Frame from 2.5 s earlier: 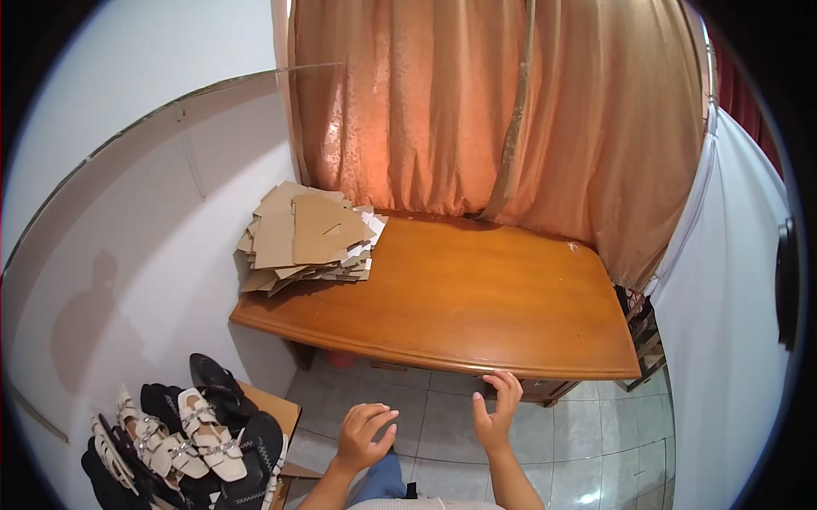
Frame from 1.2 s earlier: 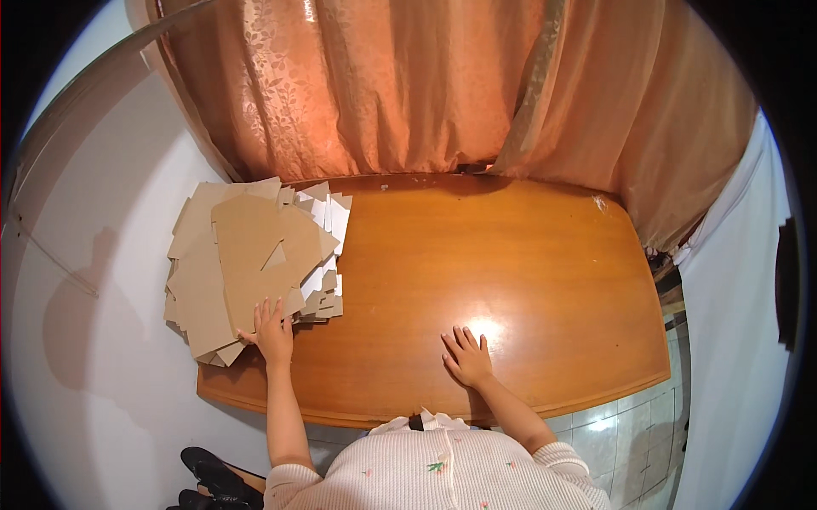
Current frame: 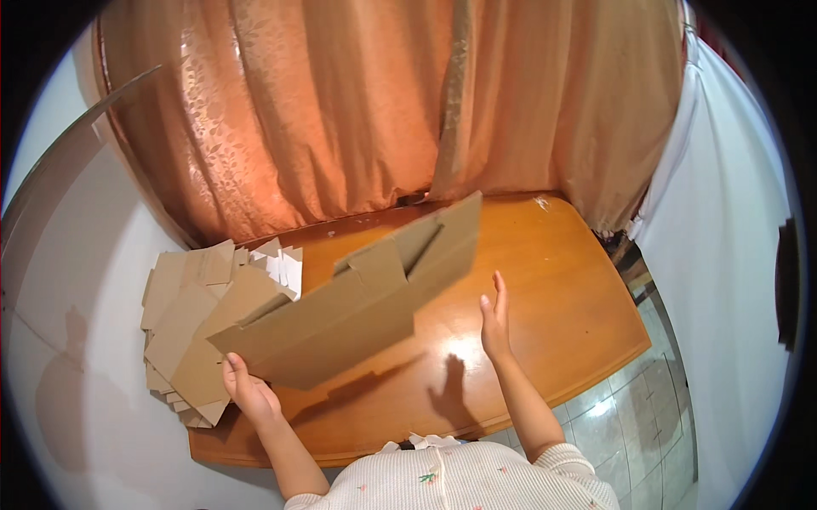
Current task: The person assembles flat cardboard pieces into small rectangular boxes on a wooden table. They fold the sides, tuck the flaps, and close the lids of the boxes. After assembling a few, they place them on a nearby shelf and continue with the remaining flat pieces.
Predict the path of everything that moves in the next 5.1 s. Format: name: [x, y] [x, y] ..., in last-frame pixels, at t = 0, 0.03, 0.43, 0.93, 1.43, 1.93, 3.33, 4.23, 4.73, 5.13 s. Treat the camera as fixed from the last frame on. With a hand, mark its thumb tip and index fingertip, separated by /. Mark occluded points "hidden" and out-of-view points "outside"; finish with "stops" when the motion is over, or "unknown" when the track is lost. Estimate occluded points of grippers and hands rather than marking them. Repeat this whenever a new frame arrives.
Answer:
brown cardboard box: [355, 303] [366, 308] [369, 346] [368, 342] [367, 352] [375, 378] [395, 343] [390, 353] stops
left hand: [227, 353]/[238, 339] [237, 354]/[246, 338] [278, 361]/[283, 341] [293, 357]/[292, 335] [309, 360]/[322, 351] [312, 364]/[323, 353] [324, 361]/[330, 336] [337, 382]/[327, 366] [349, 378]/[327, 362] [354, 379]/[327, 361]
right hand: [478, 302]/[489, 277] [487, 296]/[497, 273] [461, 320]/[450, 305] [480, 325]/[463, 303] [469, 340]/[443, 320] [460, 340]/[441, 338] [478, 334]/[474, 317] [480, 351]/[466, 343] [470, 352]/[465, 342] [461, 360]/[468, 338]

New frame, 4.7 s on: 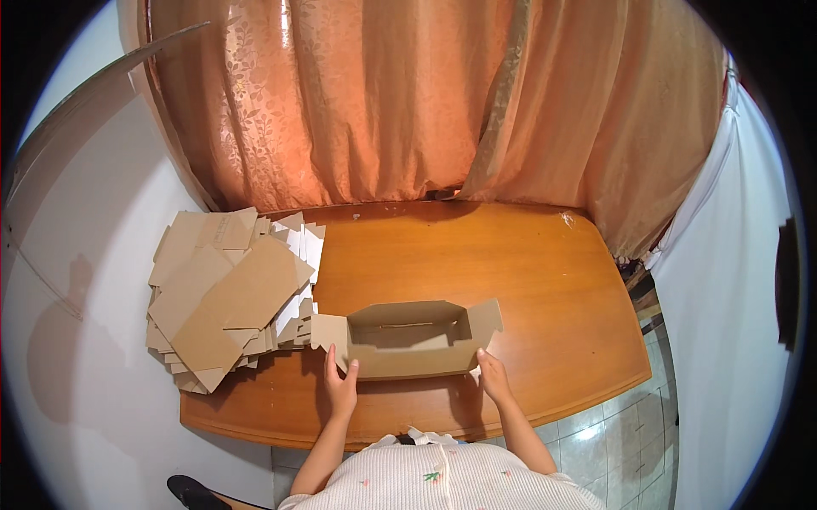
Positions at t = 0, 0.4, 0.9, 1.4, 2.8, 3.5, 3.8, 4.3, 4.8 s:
brown cardboard box: [408, 340] [411, 340] [410, 339] [413, 338] [412, 336] [413, 338] [409, 345] [409, 353] [427, 358]
left hand: [354, 363]/[333, 344] [358, 365]/[333, 343] [357, 366]/[347, 344] [372, 372]/[374, 356] [381, 362]/[374, 343] [386, 354]/[378, 341] [371, 353]/[367, 335] [370, 360]/[363, 332] [390, 369]/[390, 351]
right hand: [478, 353]/[473, 342] [467, 360]/[477, 338] [466, 359]/[479, 332] [469, 359]/[479, 336] [412, 350]/[422, 336] [412, 354]/[422, 338] [411, 360]/[421, 344] [419, 392]/[419, 354] [446, 395]/[431, 364]

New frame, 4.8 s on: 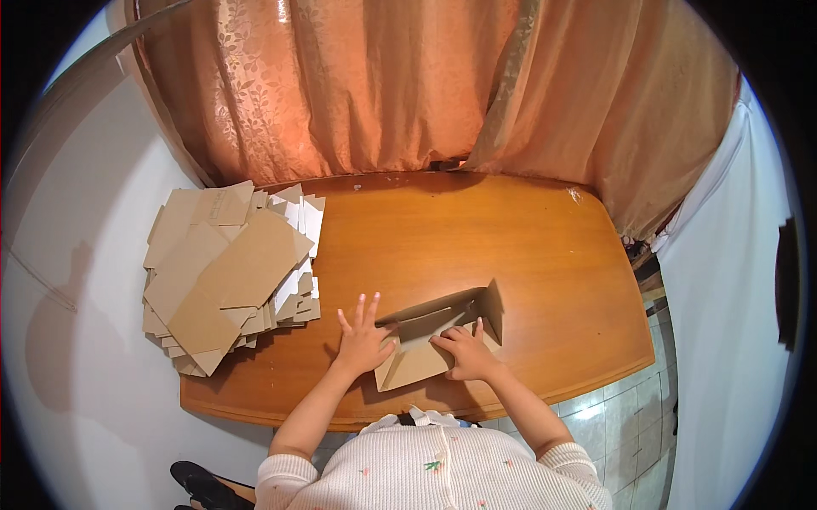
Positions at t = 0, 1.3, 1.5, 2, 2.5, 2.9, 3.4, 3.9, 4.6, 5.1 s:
brown cardboard box: [431, 335] [429, 330] [429, 332] [428, 332] [425, 331] [429, 334] [463, 334] stops
left hand: [393, 346]/[393, 327] [394, 336]/[399, 332] [395, 338]/[400, 335] [398, 336]/[399, 334] [393, 339]/[400, 329] [378, 342]/[377, 319] [434, 340]/[422, 310] [472, 353]/[463, 335] stops
right hand: [451, 374]/[435, 341] [425, 377]/[433, 335] [421, 378]/[431, 336] [422, 379]/[431, 339] [420, 373]/[429, 334] [459, 344]/[482, 322] [499, 344]/[511, 319] [499, 349]/[503, 328] [496, 350]/[494, 330] [489, 349]/[491, 328]

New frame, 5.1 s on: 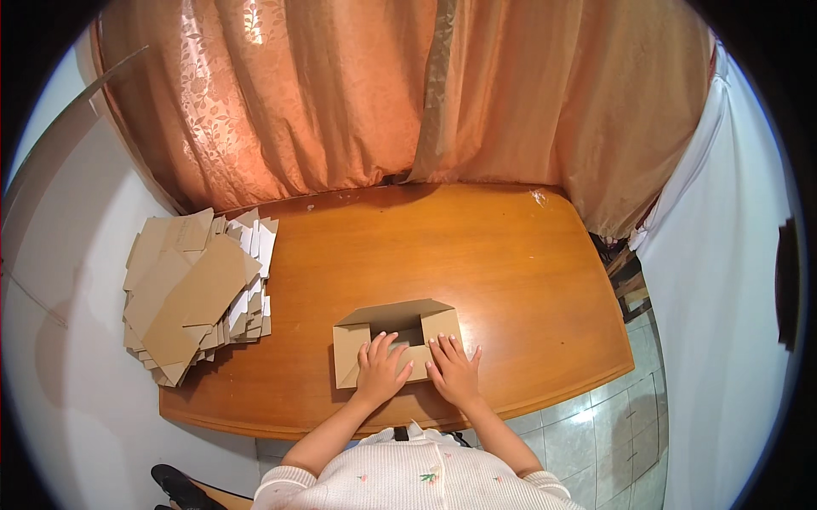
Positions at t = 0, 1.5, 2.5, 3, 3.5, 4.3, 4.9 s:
brown cardboard box: [398, 344] [402, 345] [399, 348] [398, 349] [398, 349] [399, 347] [406, 308]
left hand: [410, 364]/[403, 347] [373, 335]/[349, 304] [379, 357]/[372, 327] [379, 352]/[359, 318] unknown
right hand: [430, 364]/[433, 342] [428, 362]/[451, 338] [428, 345]/[441, 315] [422, 348]/[437, 312] [422, 349]/[436, 313] [453, 329]/[465, 310] [474, 315]/[476, 311]

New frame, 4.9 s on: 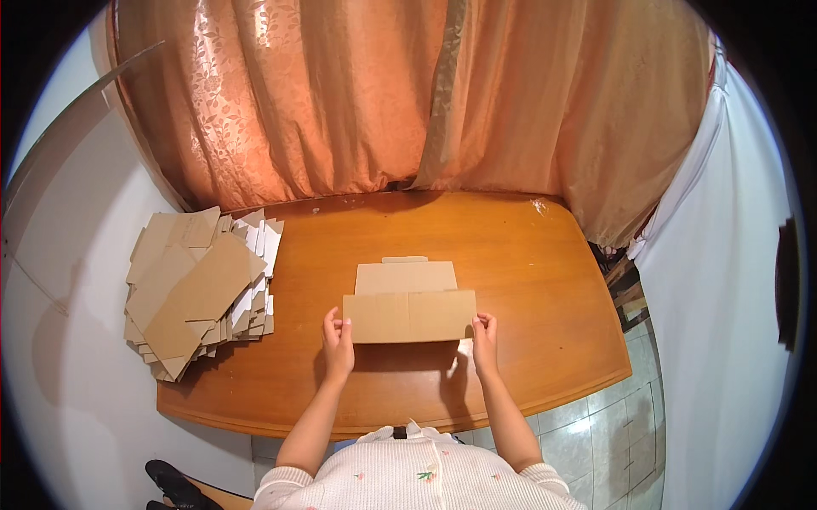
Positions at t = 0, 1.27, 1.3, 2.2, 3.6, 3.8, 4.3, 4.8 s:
brown cardboard box: [408, 310] [405, 326] [405, 326] [407, 335] [404, 336] [406, 337] [409, 342] [412, 345]
left hand: [349, 322]/[339, 309] [384, 379]/[379, 374] [386, 383]/[381, 379] [403, 380]/[405, 357] [404, 396]/[399, 352] [407, 388]/[397, 351] [408, 379]/[397, 354] [405, 378]/[399, 355]
right hand: [474, 318]/[476, 314] [480, 369]/[485, 358] [482, 368]/[488, 357] [420, 385]/[419, 363] [396, 396]/[401, 363] [403, 395]/[408, 362] [408, 394]/[411, 363] [401, 382]/[412, 358]

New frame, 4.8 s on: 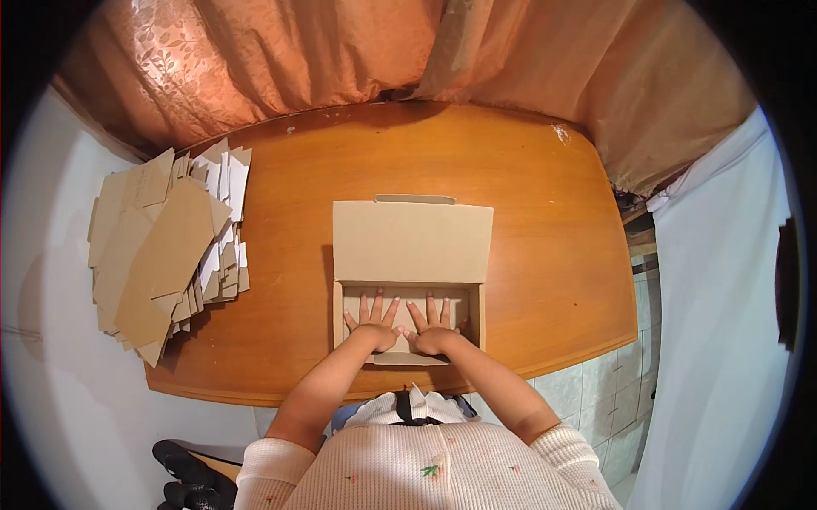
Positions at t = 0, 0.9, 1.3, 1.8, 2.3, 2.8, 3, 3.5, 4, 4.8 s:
brown cardboard box: [410, 288] [409, 277] [412, 286] [409, 277] [407, 277] [409, 309] [408, 304] [406, 297] stops
left hand: [402, 328]/[395, 299] [407, 336]/[395, 293] [394, 318]/[385, 275] [374, 317]/[345, 273] [339, 247]/[335, 242] [335, 301]/[322, 269] [347, 307]/[329, 280] [361, 326]/[333, 294] [359, 323]/[333, 295] [392, 335]/[389, 314]
right hand: [398, 334]/[409, 302] [402, 335]/[415, 302] [472, 314]/[485, 289] [455, 319]/[473, 286] [453, 314]/[476, 283] [466, 316]/[515, 288] [448, 320]/[496, 285] [436, 333]/[481, 304] [440, 332]/[472, 309] [448, 330]/[461, 309]

